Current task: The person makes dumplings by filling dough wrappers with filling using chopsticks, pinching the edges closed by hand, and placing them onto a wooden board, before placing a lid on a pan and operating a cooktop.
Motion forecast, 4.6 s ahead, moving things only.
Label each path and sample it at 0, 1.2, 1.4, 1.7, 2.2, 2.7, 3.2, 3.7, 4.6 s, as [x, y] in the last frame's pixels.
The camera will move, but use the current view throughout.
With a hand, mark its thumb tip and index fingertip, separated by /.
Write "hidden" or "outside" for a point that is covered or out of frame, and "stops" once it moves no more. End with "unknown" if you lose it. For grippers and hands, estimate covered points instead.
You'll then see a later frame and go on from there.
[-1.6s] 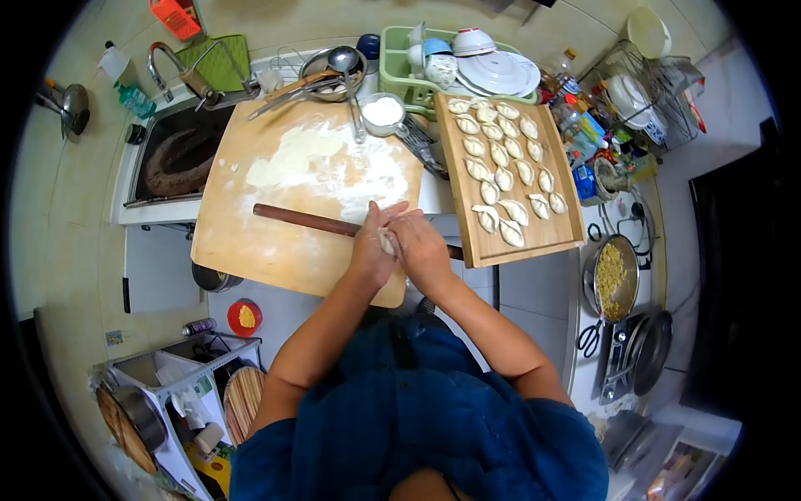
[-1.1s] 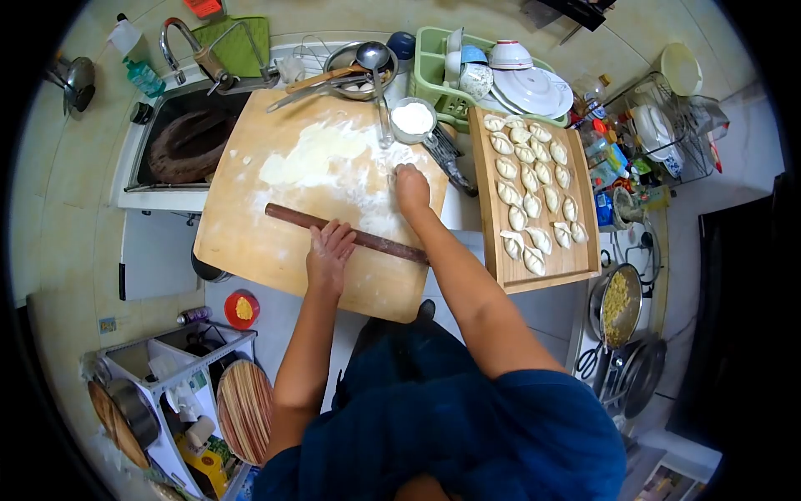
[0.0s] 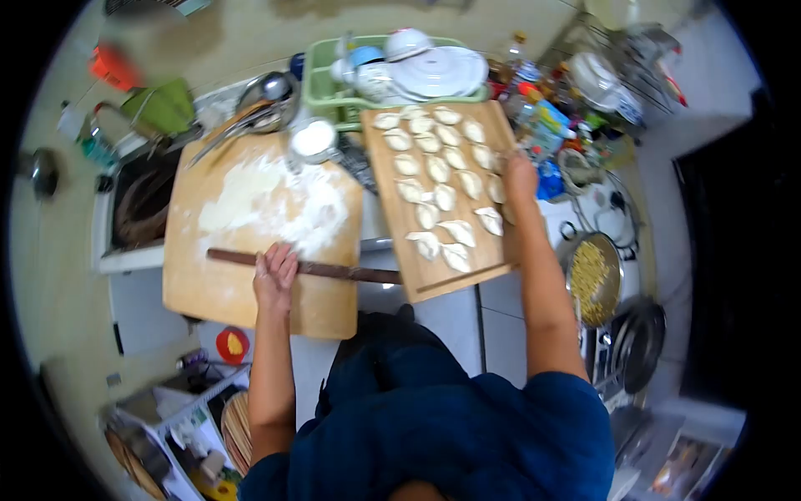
folded dumpling: [517, 154] [502, 164] stops
dough wrapper made into a dumpling: [214, 218] [230, 178] [230, 170] [267, 175] [506, 266] [590, 281] [586, 269] [598, 275] [598, 277]
pair of chopsticks: hidden [583, 315] [583, 315] [589, 318] [621, 333] [614, 314] [615, 307] [626, 312] [623, 313]
left hand: [259, 255]/[276, 245] [222, 176]/[224, 175] [217, 168]/[226, 160] [258, 166]/[267, 159] [515, 252]/[517, 239] [596, 261]/[601, 258] [595, 259]/[593, 254] [600, 260]/[607, 264] [601, 262]/[607, 266]
right hand: [509, 157]/[509, 161] [512, 272]/[517, 266] [527, 312]/[537, 307] [575, 315]/[589, 320] [623, 323]/[610, 323] [617, 316]/[608, 314] [619, 323]/[610, 320] [629, 330]/[620, 331] [629, 339]/[619, 335]

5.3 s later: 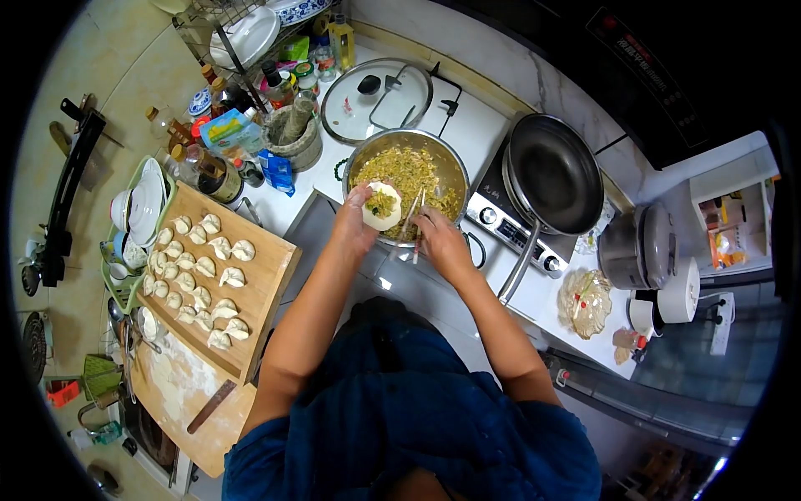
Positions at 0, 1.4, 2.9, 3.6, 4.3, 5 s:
dough wrapper made into a dumpling: [380, 205] [390, 212] [398, 209] [400, 218] [394, 226] [395, 230]
left hand: [371, 190]/[378, 179] [369, 183]/[383, 166] [395, 216]/[395, 197] [395, 221]/[393, 210] [402, 236]/[397, 202] [408, 243]/[411, 224]
right hand: [423, 237]/[418, 225] [402, 209]/[404, 196] [415, 216]/[421, 206] [421, 222]/[423, 213] [416, 232]/[417, 217] [413, 229]/[412, 219]

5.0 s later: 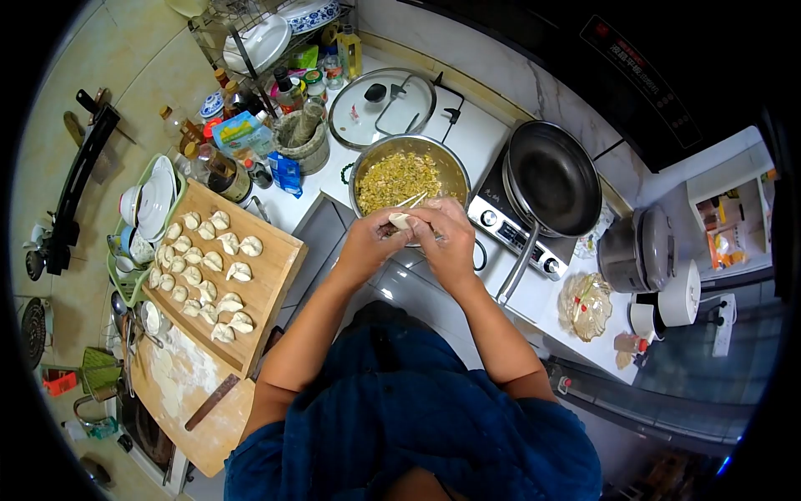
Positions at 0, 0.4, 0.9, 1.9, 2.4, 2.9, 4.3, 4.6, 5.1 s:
dough wrapper made into a dumpling: [399, 222] [402, 221] [399, 227] [395, 229] [399, 231] [395, 230] [197, 388] [188, 368] [190, 379]
left hand: [411, 234]/[414, 218] [410, 236]/[416, 220] [409, 241]/[408, 233] [398, 226]/[398, 219] [403, 233]/[395, 218] [391, 227]/[392, 218] [188, 394]/[182, 386] [186, 418]/[180, 412] [190, 415]/[190, 409]
right hand: [416, 220]/[415, 211] [414, 220]/[412, 213] [404, 222]/[402, 218] [417, 232]/[415, 222] [419, 227]/[418, 221] [412, 236]/[411, 227] [184, 394]/[181, 392] [187, 369]/[186, 369] [188, 380]/[187, 379]

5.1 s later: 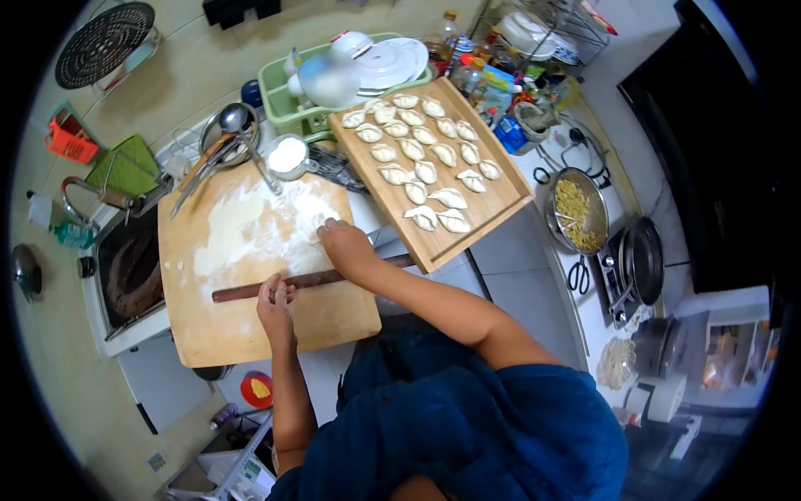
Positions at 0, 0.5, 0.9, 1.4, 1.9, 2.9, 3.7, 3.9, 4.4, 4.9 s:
dough wrapper made into a dumpling: [318, 242] [479, 203] stops
glass lid with black knob: [573, 147] [573, 147] [573, 147] [570, 146] [568, 147] [640, 264] [644, 261] stops
left hand: [281, 282]/[280, 276] [326, 249]/[324, 242] [346, 230]/[345, 222] [381, 214]/[368, 210] [433, 189]/[422, 186] [546, 166]/[533, 153] [546, 291]/[539, 277] [570, 325]/[566, 314] [639, 341]/[635, 333] [644, 353]/[642, 348]
right hand: [330, 240]/[327, 238] [490, 202]/[489, 199] [536, 182]/[543, 177] [580, 137]/[584, 130] [580, 133]/[582, 129] [659, 258]/[665, 252] [665, 265]/[675, 260] [673, 326]/[683, 321] [677, 438]/[683, 437] [689, 423]/[696, 420]

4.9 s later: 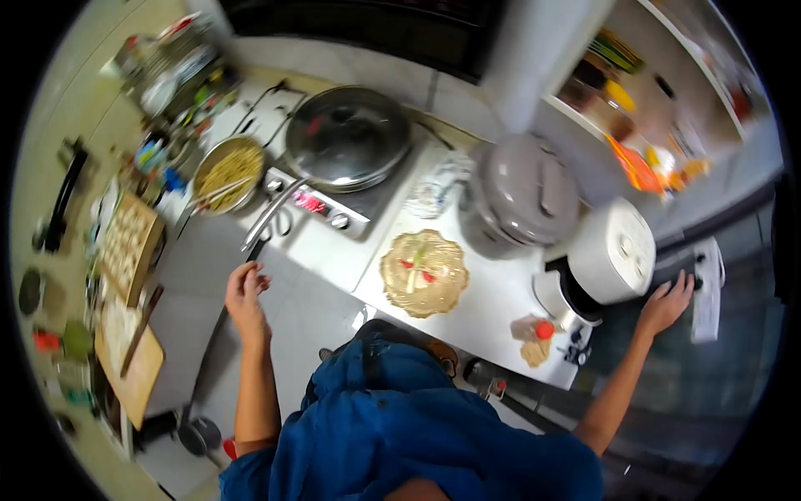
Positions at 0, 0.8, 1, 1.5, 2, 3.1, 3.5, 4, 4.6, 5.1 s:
left hand: [251, 271]/[255, 264] [167, 386]/[168, 381] [156, 385]/[158, 382] [135, 350]/[137, 347] [121, 344]/[125, 342] [113, 362]/[113, 360] [111, 363]/[112, 362] [119, 361]/[119, 365] [120, 332]/[120, 335] [100, 334]/[99, 336]
right hand: [674, 284]/[688, 270] [273, 182]/[275, 179] [272, 181]/[276, 179] [272, 191]/[274, 182] [274, 184]/[277, 184] [292, 180]/[295, 170] [265, 184]/[267, 178] [267, 186]/[271, 179] [278, 183]/[284, 181] [271, 178]/[282, 181]

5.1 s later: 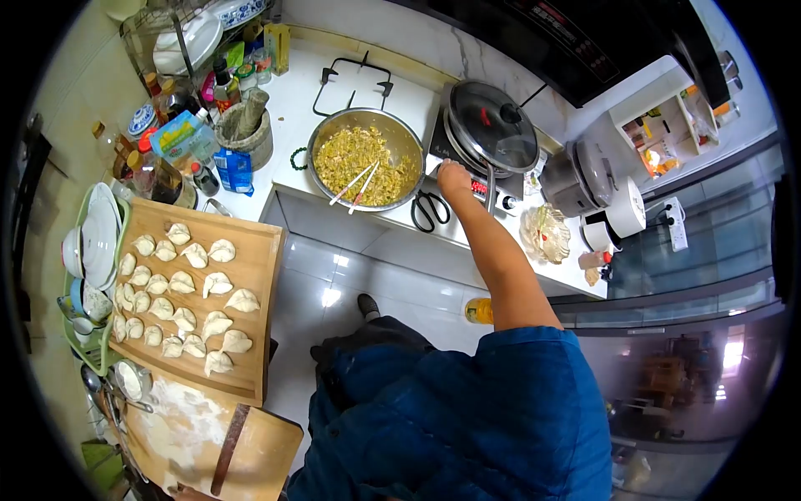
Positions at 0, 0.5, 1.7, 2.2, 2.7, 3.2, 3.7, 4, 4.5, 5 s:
round dough wrapper: hidden [125, 422] [308, 209] [321, 187] [316, 187] [314, 180] [336, 163] [323, 165] [315, 173] [328, 171]
pair of chopsticks: [357, 185] [357, 185] [371, 183] [395, 163] [397, 160] [385, 162] [389, 161] [403, 156] [393, 171] [388, 157]
left hand: [159, 456]/[156, 459] [122, 442]/[113, 418] [288, 200]/[297, 193] [303, 177]/[314, 172] [300, 177]/[310, 172] [298, 170]/[305, 166] [318, 156]/[330, 150] [303, 160]/[315, 153] [295, 164]/[306, 158] [310, 161]/[320, 154]
right hand: [443, 165]/[447, 168] [443, 165]/[445, 166] [374, 168]/[375, 169] [398, 157]/[397, 166] [409, 140]/[402, 154] [419, 149]/[409, 158] [425, 144]/[414, 155] [451, 138]/[434, 152] [422, 160]/[410, 167] [433, 149]/[419, 157]

